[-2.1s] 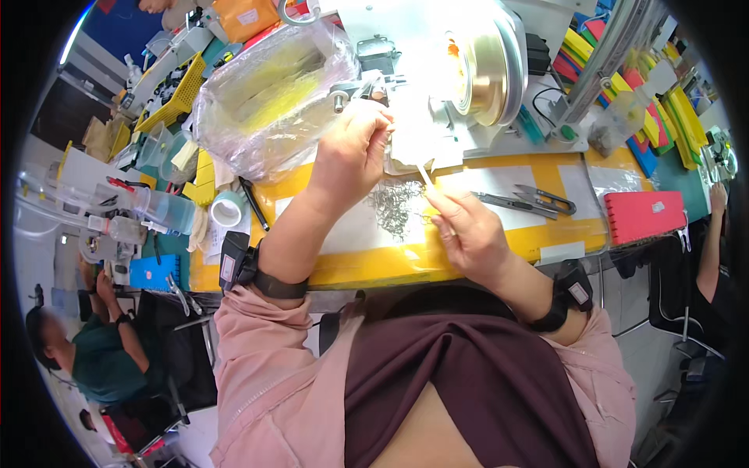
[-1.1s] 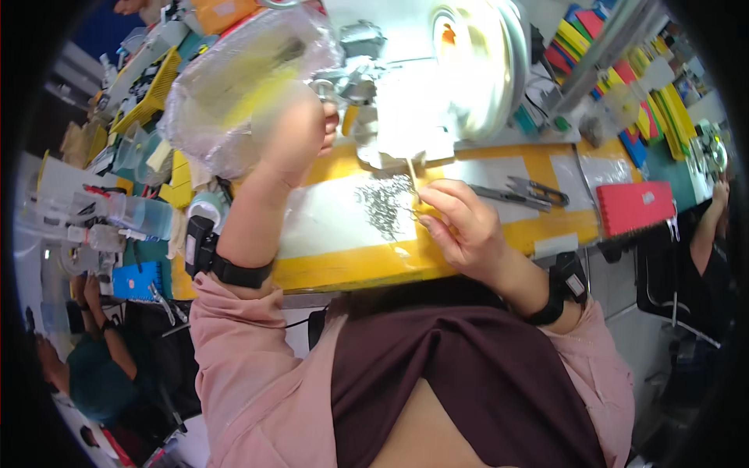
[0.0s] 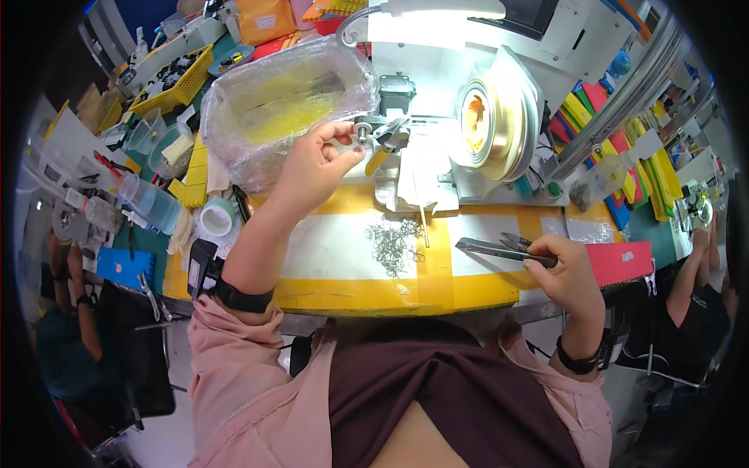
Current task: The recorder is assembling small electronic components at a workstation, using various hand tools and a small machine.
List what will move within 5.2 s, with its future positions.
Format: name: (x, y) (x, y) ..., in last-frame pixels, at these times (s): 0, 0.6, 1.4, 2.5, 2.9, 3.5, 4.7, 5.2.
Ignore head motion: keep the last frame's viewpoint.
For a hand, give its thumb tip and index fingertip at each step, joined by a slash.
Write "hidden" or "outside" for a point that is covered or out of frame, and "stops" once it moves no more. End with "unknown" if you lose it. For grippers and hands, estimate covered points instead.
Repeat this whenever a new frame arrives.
metal utility knife: (506, 252) (513, 255) (513, 252) (511, 254) (474, 270) (464, 175) (531, 251) (531, 251)
left hand: (358, 153)/(355, 138) (370, 141)/(373, 140) (362, 86)/(352, 98) (394, 121)/(388, 116) (370, 95)/(369, 103) (384, 91)/(389, 94) (270, 68)/(267, 59) (330, 80)/(304, 61)
right hand: (533, 265)/(535, 252) (481, 246)/(484, 242) (484, 244)/(483, 237) (478, 248)/(478, 240) (423, 244)/(436, 225) (420, 140)/(434, 129) (428, 254)/(420, 237) (414, 167)/(417, 147)

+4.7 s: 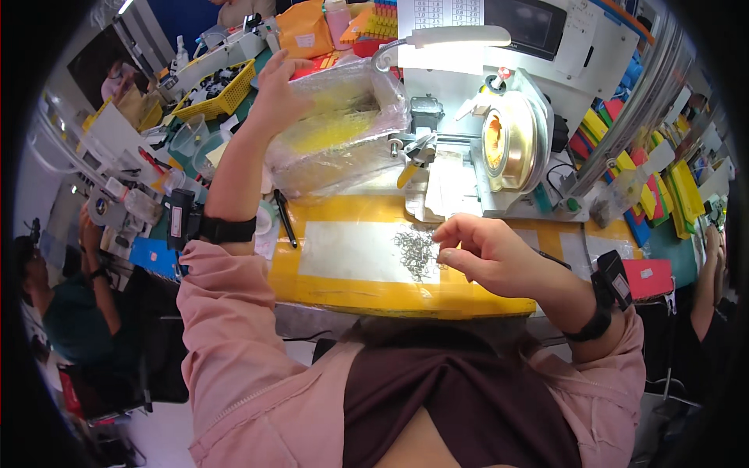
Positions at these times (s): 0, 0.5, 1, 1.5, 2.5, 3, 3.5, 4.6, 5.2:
black thread snips: (545, 252) (545, 252) (545, 252) (545, 252) (545, 252) (534, 244) (546, 227) (542, 237) (544, 236)
yellow-handled clamp lever: (407, 174) (407, 174) (402, 176) (396, 169) (378, 153) stops
left hand: (309, 87)/(306, 78) (362, 101)/(340, 82) (395, 127)/(398, 158) (432, 134)/(420, 127) (451, 213)/(456, 173) (451, 204)/(455, 197) (456, 207)/(456, 198) (455, 199)/(458, 197) (442, 196)/(444, 191)
right hand: (446, 258)/(441, 243) (436, 180)/(440, 162) (444, 133)/(446, 143) (447, 131)/(448, 140) (469, 194)/(465, 202) (532, 249)/(530, 236) (550, 240)/(558, 236) (557, 252)/(557, 236) (683, 144)/(686, 149)

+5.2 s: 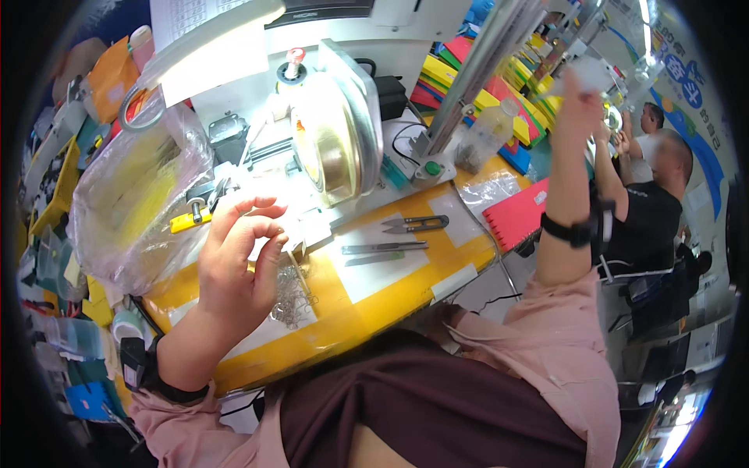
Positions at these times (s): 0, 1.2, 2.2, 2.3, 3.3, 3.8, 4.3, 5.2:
white squeeze bottle with green tip: (589, 76) (350, 111) hidden hidden hidden hidden hidden hidden
loose blade with green taped end: (374, 259) (374, 259) (374, 259) (374, 259) (379, 254) (400, 250) (328, 237) (335, 218)
left hand: (277, 236)/(275, 233) (291, 231)/(287, 228) (283, 228)/(287, 226) (287, 224)/(289, 223) (296, 238)/(292, 235) stops
right hand: (565, 69)/(570, 72) (331, 131)/(314, 127) (492, 151)/(498, 148) (440, 235)/(443, 226) (419, 254)/(418, 246) (443, 281)/(440, 273) (358, 259)/(365, 256) (371, 256)/(370, 251)

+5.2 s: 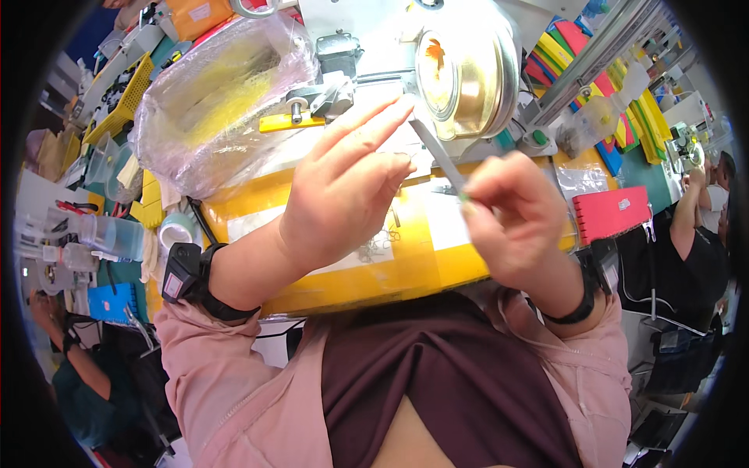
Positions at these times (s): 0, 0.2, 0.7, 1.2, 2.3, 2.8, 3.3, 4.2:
loose blade with green taped end: (439, 157) (467, 227) (472, 236) stops
left hand: (402, 163)/(397, 160) (402, 169)/(396, 163) (389, 147)/(377, 93) (461, 267)/(493, 191) (470, 277)/(470, 265) (485, 238)/(489, 228) (486, 250)/(488, 241) (537, 285)/(547, 279)
right hand: (472, 202)/(475, 195) (501, 239)/(509, 230) (522, 73)/(517, 70) (538, 264)/(542, 260) (669, 85)/(657, 73) unknown

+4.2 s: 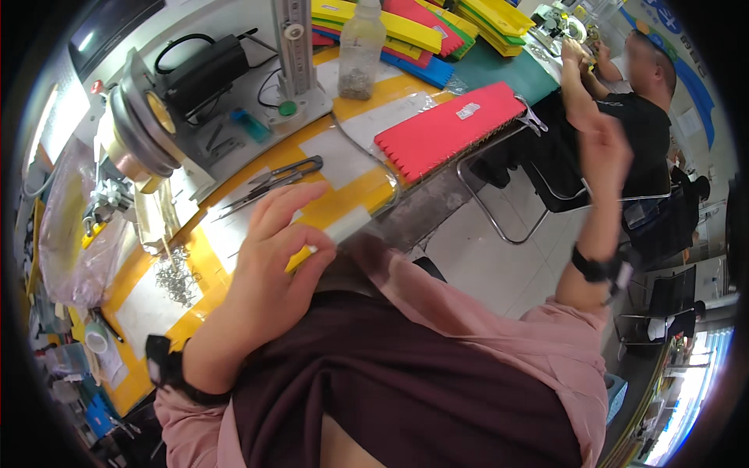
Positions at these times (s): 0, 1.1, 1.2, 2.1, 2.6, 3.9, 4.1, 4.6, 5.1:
left hand: (329, 261)/(330, 252) (398, 209)/(399, 203) (398, 209)/(399, 203) (418, 195)/(421, 189) (425, 203)/(425, 156) (384, 217)/(381, 174) (379, 220)/(381, 179) (399, 206)/(419, 166) (408, 212)/(432, 165)
right hand: (608, 136)/(611, 130) (533, 113)/(533, 115) (533, 113)/(533, 115) (483, 175)/(484, 160) (471, 171)/(474, 167) (558, 119)/(559, 118) (555, 132)/(554, 130) (376, 280)/(376, 277) (385, 262)/(383, 257)

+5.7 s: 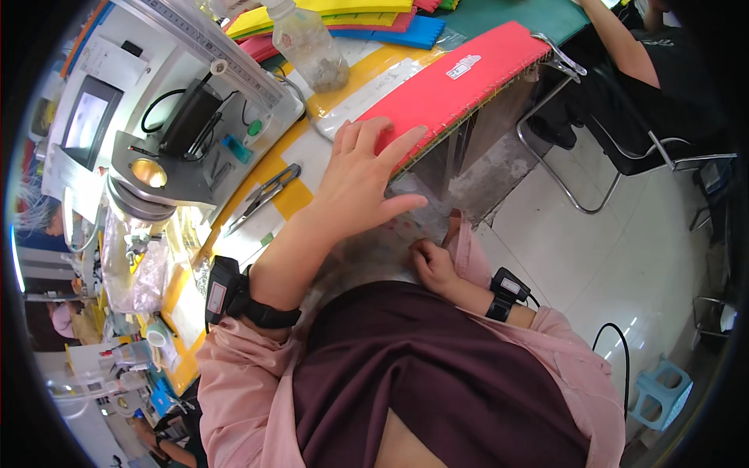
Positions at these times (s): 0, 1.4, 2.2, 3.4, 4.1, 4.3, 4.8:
left hand: (417, 197)/(421, 139) (441, 179)/(448, 115) (445, 161)/(455, 110) (475, 124)/(473, 89) (482, 122)/(480, 85) (482, 124)/(478, 88) (488, 119)/(483, 79)

